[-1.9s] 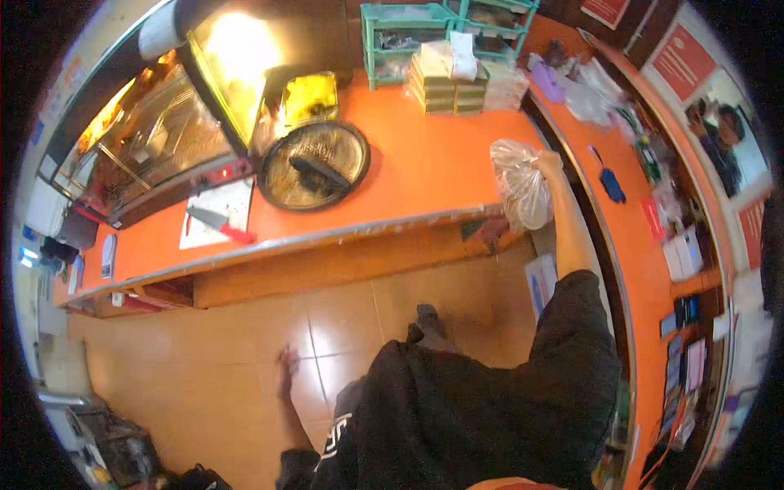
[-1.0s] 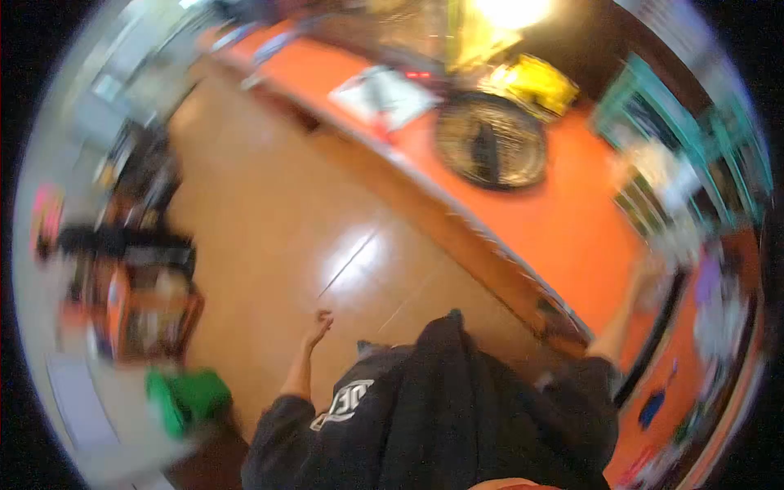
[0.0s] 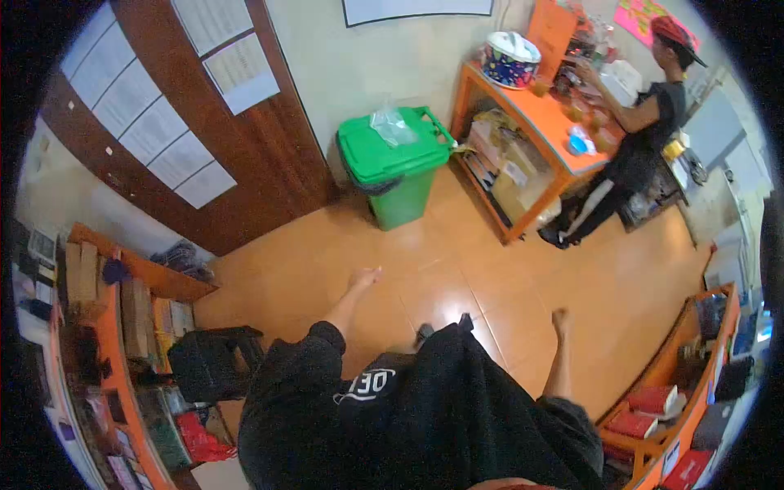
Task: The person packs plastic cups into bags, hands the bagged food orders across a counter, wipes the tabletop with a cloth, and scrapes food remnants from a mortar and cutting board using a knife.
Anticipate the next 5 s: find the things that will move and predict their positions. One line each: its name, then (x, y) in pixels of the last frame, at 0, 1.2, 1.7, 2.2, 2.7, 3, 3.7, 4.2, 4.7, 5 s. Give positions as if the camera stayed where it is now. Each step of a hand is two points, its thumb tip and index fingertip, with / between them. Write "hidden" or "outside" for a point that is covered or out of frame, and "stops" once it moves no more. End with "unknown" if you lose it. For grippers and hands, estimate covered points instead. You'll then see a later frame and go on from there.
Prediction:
clear plastic carrier bag: (392, 125) (473, 68) (529, 84) (533, 84) (546, 91) (542, 89) (557, 89) (547, 84) (549, 94) (548, 83)
left hand: (379, 275)/(374, 282) (468, 63)/(467, 60) (516, 72)/(524, 77) (515, 64)/(519, 75) (518, 88)/(518, 90) (539, 77)/(542, 80) (550, 71)/(542, 69) (536, 72)/(535, 66) (532, 73)/(535, 80) (540, 74)/(542, 76)
right hand: (551, 311)/(553, 315) (480, 61)/(484, 62) (555, 83)/(559, 86) (565, 89)/(567, 95) (584, 94)/(591, 95) (548, 94)/(551, 95) (576, 113)/(579, 113) (568, 89)/(570, 85) (577, 105)/(574, 107) (565, 88)/(568, 91)

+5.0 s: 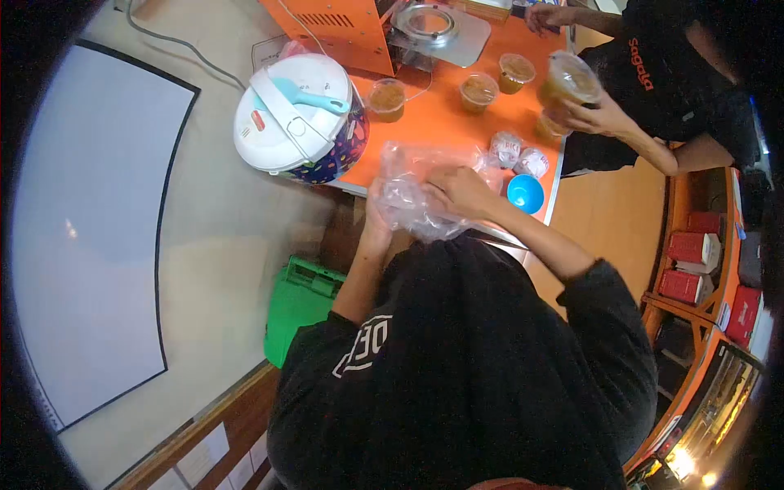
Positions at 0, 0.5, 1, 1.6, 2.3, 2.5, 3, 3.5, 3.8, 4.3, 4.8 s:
clear plastic carrier bag: (423, 190) (405, 184) (436, 190) (431, 193) (429, 194) (434, 198) (436, 194) (426, 199) (432, 192) stops
sealed plastic cup of brown drink: (387, 99) (387, 99) (387, 99) (387, 99) (381, 96) (402, 146) (418, 169) stops
sealed plastic cup of brown drink: (568, 81) (568, 81) (568, 81) (568, 81) (568, 81) (568, 81) (457, 128) (450, 176) (456, 156) stops
sealed plastic cup of brown drink: (478, 92) (478, 92) (478, 92) (478, 92) (478, 92) (478, 92) (478, 92) (478, 92) (478, 92) (469, 102) (456, 173)
left hand: (388, 173)/(393, 156) (435, 202)/(434, 190) (428, 189)/(428, 170) (398, 195)/(371, 191) (398, 201)/(390, 195) (400, 200)/(390, 193) (411, 207)/(417, 205) (426, 226)/(429, 220) (425, 228)/(428, 220) (424, 225)/(421, 216) (444, 229)/(446, 223)
right hand: (464, 171)/(471, 160) (459, 205)/(458, 165) (461, 202)/(469, 195) (444, 156)/(449, 129) (368, 107)/(382, 83) (393, 158)/(397, 127) (447, 139)/(463, 122) (449, 188)/(461, 163) (451, 161)/(463, 140) (462, 104)/(472, 82) (457, 188)/(470, 157)

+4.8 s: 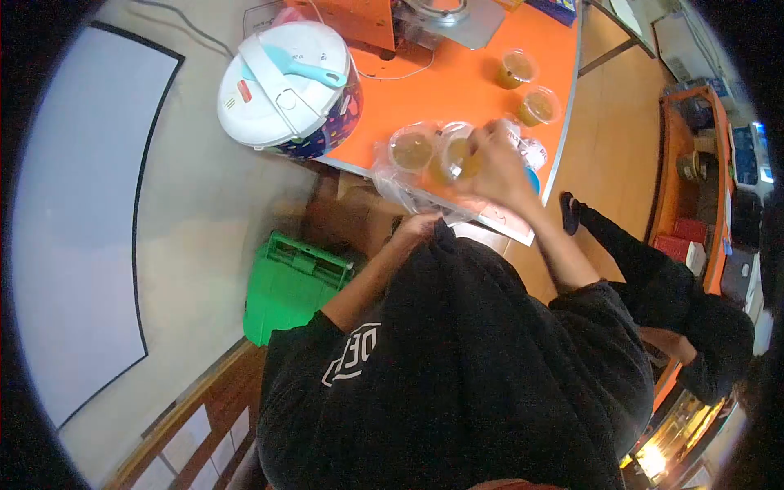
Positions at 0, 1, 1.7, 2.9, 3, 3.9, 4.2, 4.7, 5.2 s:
clear plastic carrier bag: (426, 178) (434, 176) (444, 173) (432, 176) (433, 173) (444, 170) (439, 175) (436, 177) (429, 177)
sealed plastic cup of brown drink: (458, 162) (481, 185) stops
sealed plastic cup of brown drink: (538, 107) (538, 107) (538, 107) (439, 191) stops
sealed plastic cup of brown drink: (516, 69) (516, 69) (516, 69) (516, 69) (516, 69) (516, 69) (512, 68) (490, 66) (389, 192)
left hand: (436, 215)/(438, 209) (442, 218)/(436, 210) (472, 192)/(462, 179) (412, 208)/(407, 202) (417, 203)/(414, 196) (432, 191)/(427, 186) (406, 203)/(402, 199) (386, 186)/(373, 180) (364, 188)/(363, 188)
right hand: (458, 178)/(475, 147) (481, 191)/(495, 171) (506, 187)/(510, 187) (424, 210)/(438, 167) (426, 207)/(440, 166) (480, 151)/(491, 130) (498, 70)/(512, 48) (482, 72)/(501, 52) (398, 212)/(388, 176)

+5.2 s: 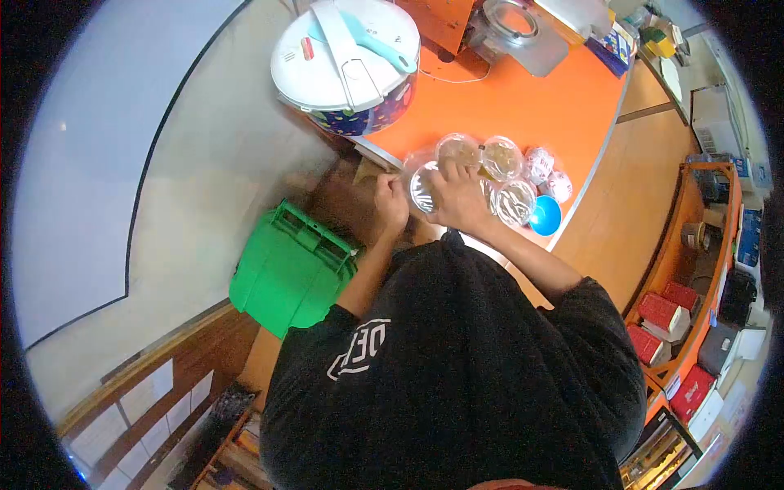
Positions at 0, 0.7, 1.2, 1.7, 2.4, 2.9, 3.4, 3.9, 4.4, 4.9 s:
clear plastic carrier bag: (463, 184) (458, 179) (470, 178) (470, 176) (480, 174) (481, 173) (482, 175) (484, 173) (476, 175) (492, 178)
sealed plastic cup of brown drink: (428, 187) (419, 174) (425, 176) (431, 178) (431, 178) (431, 178) (431, 178) (431, 178) (431, 178) hidden
left hand: (398, 178)/(397, 178) (412, 171)/(405, 156) (451, 158)/(448, 135) (503, 175)/(513, 149) (520, 203)/(524, 162) (522, 201)/(524, 161) (521, 202)/(516, 166) (513, 195)/(517, 161) (420, 167)/(421, 166) (461, 185)/(453, 167)
right hand: (431, 210)/(431, 172) (414, 202)/(434, 163) (511, 150)/(522, 149) (521, 152)/(523, 164) (537, 139)/(533, 148) (526, 139)/(523, 132) (531, 199)/(542, 196) (582, 193)/(596, 180) (436, 187)/(446, 151) (434, 186)/(441, 148)

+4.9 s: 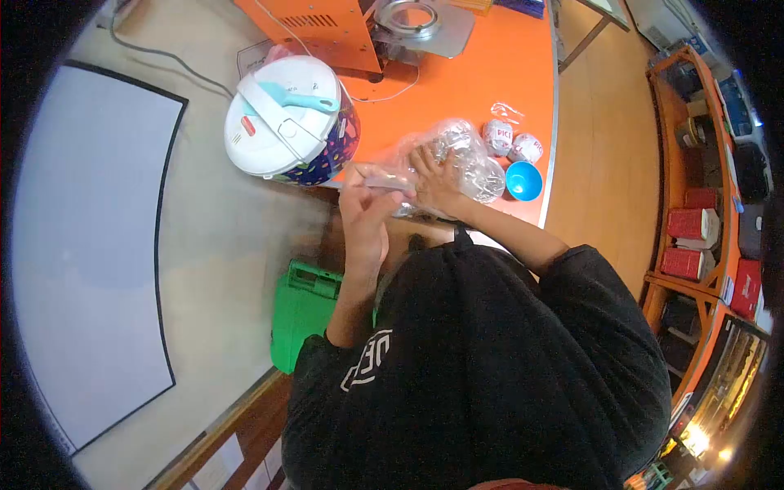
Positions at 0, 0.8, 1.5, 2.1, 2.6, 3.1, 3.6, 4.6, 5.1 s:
clear plastic carrier bag: (441, 169) (440, 167) (441, 173) (515, 284) (573, 452) outside outside outside outside
left hand: (393, 189)/(379, 177) (430, 161)/(421, 125) (448, 131)/(453, 142) (540, 293)/(539, 292) (604, 463)/(608, 463) outside outside outside outside
right hand: (404, 199)/(396, 162) (479, 133)/(479, 124) (442, 167)/(444, 131) (594, 333)/(602, 318) (551, 483)/(550, 481) (474, 477)/(473, 476) outside outside outside

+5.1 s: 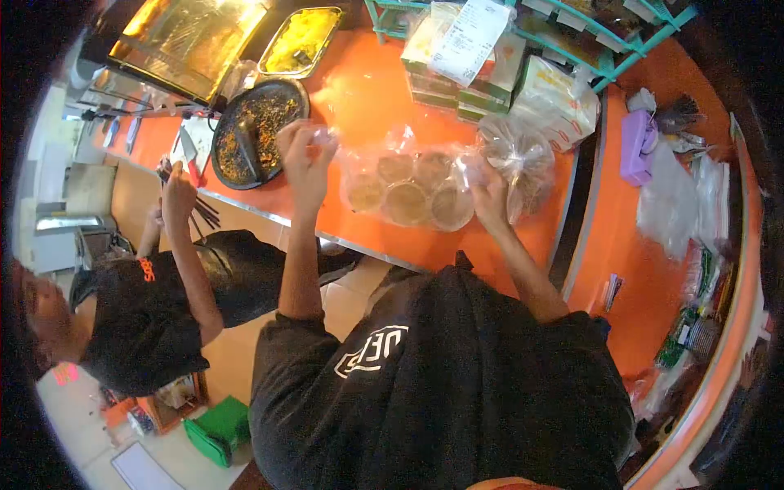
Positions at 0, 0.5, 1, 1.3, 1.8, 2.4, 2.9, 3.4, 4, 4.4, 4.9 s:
knotted plastic bag of filled cups: (517, 165) (517, 165) (517, 165) (517, 165) (517, 165) (517, 165) (510, 177) (497, 174) (709, 308) (734, 387) (719, 390)
clear plastic carrier bag: (407, 184) (405, 190) (431, 198) (427, 197) (421, 195) (417, 192) (397, 187) (389, 175) (389, 175) hidden hidden
left hand: (334, 140)/(326, 132) (309, 135)/(317, 146) (350, 159)/(352, 166) (329, 146)/(334, 151) (342, 162)/(328, 159) (342, 147)/(331, 143) (375, 131)/(348, 116) (517, 194)/(518, 177) (619, 254)/(622, 241) (675, 264)/(679, 253) (714, 396)/(723, 401)
right hand: (462, 174)/(463, 162) (376, 185)/(372, 176) (383, 214)/(379, 208) (383, 202)/(381, 197) (392, 175)/(393, 170) (359, 165)/(361, 159) (502, 156)/(500, 153) (524, 166)/(529, 154) unknown

